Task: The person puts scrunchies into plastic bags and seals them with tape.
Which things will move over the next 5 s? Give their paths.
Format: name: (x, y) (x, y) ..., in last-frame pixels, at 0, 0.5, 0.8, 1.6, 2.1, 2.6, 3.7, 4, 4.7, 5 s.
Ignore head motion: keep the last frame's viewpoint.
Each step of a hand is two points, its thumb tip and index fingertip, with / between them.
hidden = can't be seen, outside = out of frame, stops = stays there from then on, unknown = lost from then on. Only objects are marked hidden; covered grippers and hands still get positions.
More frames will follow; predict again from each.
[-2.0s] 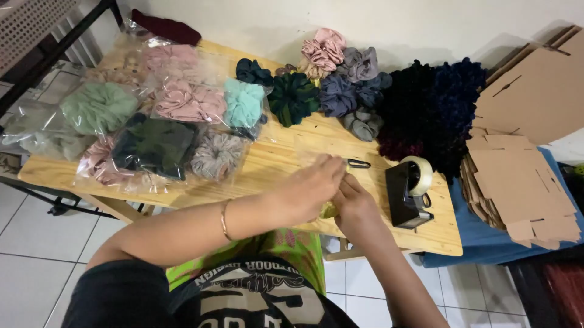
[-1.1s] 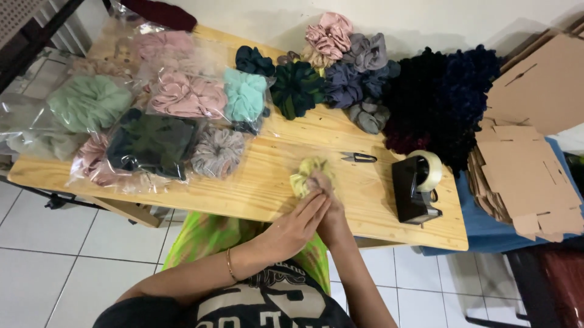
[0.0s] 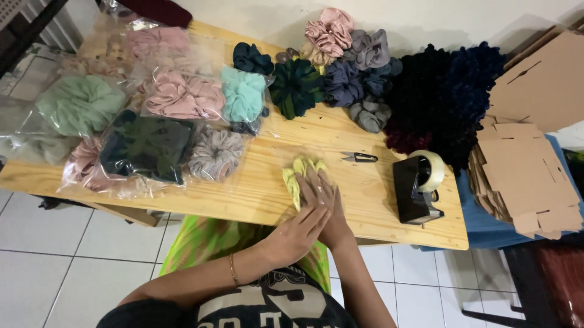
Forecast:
yellow-green scrunchies: (302, 178) (298, 165) (315, 173) (306, 167) (296, 165) (319, 155) (311, 211) (306, 211) (298, 208) (286, 248)
clear plastic bag: (308, 177) (305, 171) (319, 188) (310, 174) (308, 176) (337, 167) (311, 202) (309, 195) (298, 204) (286, 246)
left hand: (308, 224)/(331, 211) (322, 211)/(326, 174) (318, 212)/(317, 175) (316, 232)/(333, 192) (311, 196)/(334, 175) (335, 186)/(345, 167) (305, 163)/(321, 174) (292, 158)/(315, 172) (306, 185)/(311, 173) (284, 224)/(291, 219)
right hand: (304, 203)/(293, 173) (301, 201)/(299, 172) (318, 211)/(318, 180) (305, 209)/(308, 170) (319, 202)/(318, 171) (343, 200)/(342, 166) (339, 188)/(346, 191) (348, 185)/(349, 191) (316, 183)/(318, 182) (307, 224)/(302, 215)

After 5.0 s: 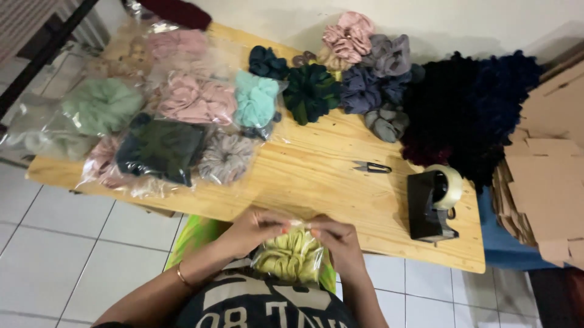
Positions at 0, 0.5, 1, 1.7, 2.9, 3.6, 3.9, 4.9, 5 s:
yellow-green scrunchies: (290, 254) (286, 256) (298, 170) (217, 140) (162, 103) (151, 101) stops
clear plastic bag: (290, 252) (286, 255) (296, 169) (215, 139) (159, 103) (150, 104) stops
dark teal scrunchie: (267, 63) (267, 63) (267, 63) (267, 63) (267, 63) (267, 63) (267, 63) (296, 54) (303, 47)
left hand: (290, 231)/(297, 226) (265, 241)/(269, 259) (241, 207)/(256, 195) (182, 142)/(191, 123) (172, 137)/(162, 100) (136, 45)/(141, 16) (234, 41)/(238, 22) (290, 36)/(306, 40) (291, 32)/(291, 36)
right hand: (312, 232)/(308, 223) (304, 252)/(310, 244) (312, 208)/(319, 220) (223, 135)/(237, 80) (234, 95)/(234, 79) (364, 175)/(363, 162) (365, 162)/(365, 155) (367, 165)/(367, 156) (369, 164)/(372, 149)

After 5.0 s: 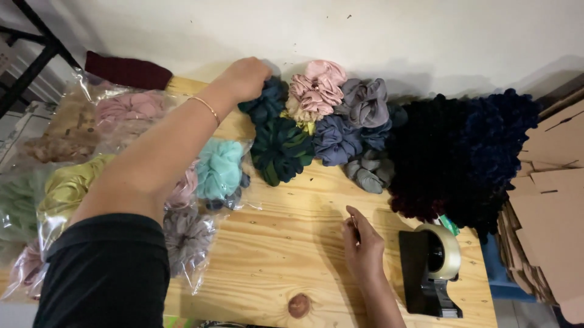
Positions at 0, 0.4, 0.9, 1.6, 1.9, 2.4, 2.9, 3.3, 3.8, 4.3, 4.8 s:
black thread snips: (354, 226) (340, 224) (334, 224) (339, 225) (347, 226) (322, 236) (339, 241) (330, 222) (303, 226) stops
mauve satin scrunchie: hidden hidden (277, 107) (271, 90) (281, 119) (301, 228) (309, 204) (304, 218) (298, 204) (295, 209) (293, 212)
dark teal scrunchie: (265, 100) (268, 104) (230, 120) stops
left hand: (254, 82)/(253, 87) (269, 100)/(287, 86) (271, 99)/(281, 95) (271, 75)/(272, 75) (278, 111)/(292, 81) (313, 237)/(308, 197) (312, 206)/(311, 175) (320, 207)/(318, 179) (299, 208)/(304, 182) (298, 185)/(302, 181) (295, 196)/(305, 183)
right hand: (347, 227)/(350, 209) (340, 231)/(337, 214) (339, 229)/(335, 213) (340, 228)/(337, 215) (343, 221)/(339, 210) (307, 210)/(310, 200) (331, 213)/(345, 197) (323, 203)/(326, 195) (314, 213)/(305, 198) (312, 210)/(304, 195) (309, 208)/(300, 198)

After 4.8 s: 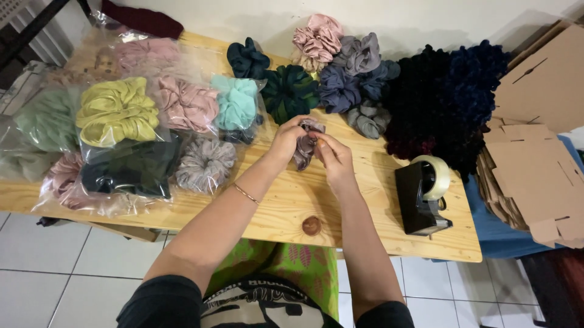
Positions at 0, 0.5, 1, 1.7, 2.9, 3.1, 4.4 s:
black thread snips: (320, 143) (325, 146) (336, 152) (335, 142) (331, 147) (336, 145) (331, 146)
mauve satin scrunchie: (307, 143) (309, 131) (313, 131) (311, 123) (316, 133) stops
left hand: (306, 133)/(315, 121) (309, 123)/(312, 122) (314, 144)/(323, 105) (314, 141)/(324, 110) (317, 128)/(325, 106) (315, 136)/(313, 95) (320, 134)/(322, 115)
right hand: (320, 142)/(312, 134) (323, 146)/(314, 136) (325, 145)/(318, 140) (334, 140)/(326, 129) (330, 144)/(320, 136) stops

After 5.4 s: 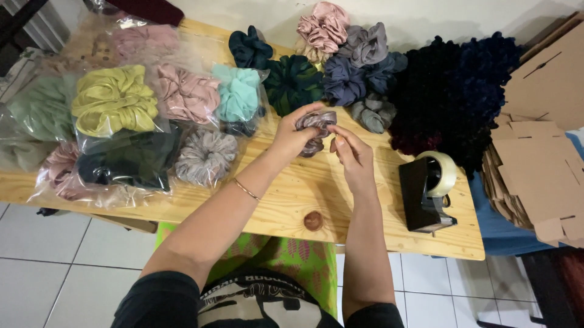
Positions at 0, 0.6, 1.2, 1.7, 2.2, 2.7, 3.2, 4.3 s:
black thread snips: (339, 138) (340, 138) (356, 134) (344, 139) (344, 146) (336, 142) (342, 145) (341, 140)
mauve satin scrunchie: (316, 130) (323, 126) (324, 126) (326, 124) (327, 130) (325, 133) (326, 128) (326, 128)
left hand: (321, 134)/(323, 107) (324, 123)/(332, 109) (318, 136)/(332, 109) (319, 135)/(327, 102) (322, 141)/(333, 107) (320, 126)/(324, 124) (321, 137)/(334, 111) (319, 139)/(334, 114)
right hand: (340, 137)/(330, 127) (342, 139)/(333, 129) (361, 135)/(353, 123) (344, 139)/(336, 128) (335, 138)/(327, 130) (336, 142)/(327, 135) (333, 140)/(327, 133) (340, 137)/(332, 129)

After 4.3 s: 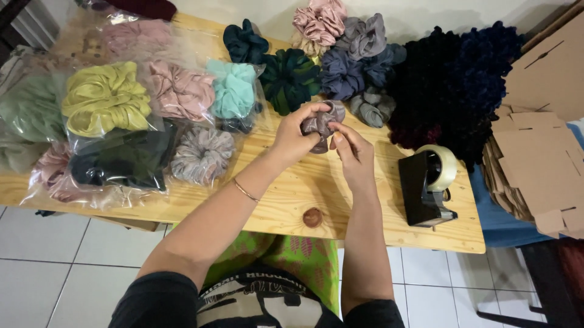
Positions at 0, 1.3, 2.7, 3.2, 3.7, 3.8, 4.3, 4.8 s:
black thread snips: (339, 136) (361, 147) (328, 134) (351, 136) (343, 141) (354, 143) (345, 143) (359, 137)
mauve satin scrunchie: (324, 124) (339, 130) (324, 115) (321, 123) (319, 129) (321, 126) (326, 123) (322, 128)
left hand: (317, 136)/(332, 109) (335, 125)/(340, 122) (325, 128)/(335, 109) (319, 132)/(319, 96) (322, 129)/(325, 114) (320, 132)/(326, 114) (326, 138)/(335, 112) (316, 136)/(323, 105)
right hand: (338, 133)/(330, 125) (336, 139)/(345, 136) (335, 138)/(327, 125) (349, 133)/(340, 126) (339, 139)/(329, 127) (343, 135)/(336, 124) (334, 135)/(327, 130) (369, 130)/(357, 124)

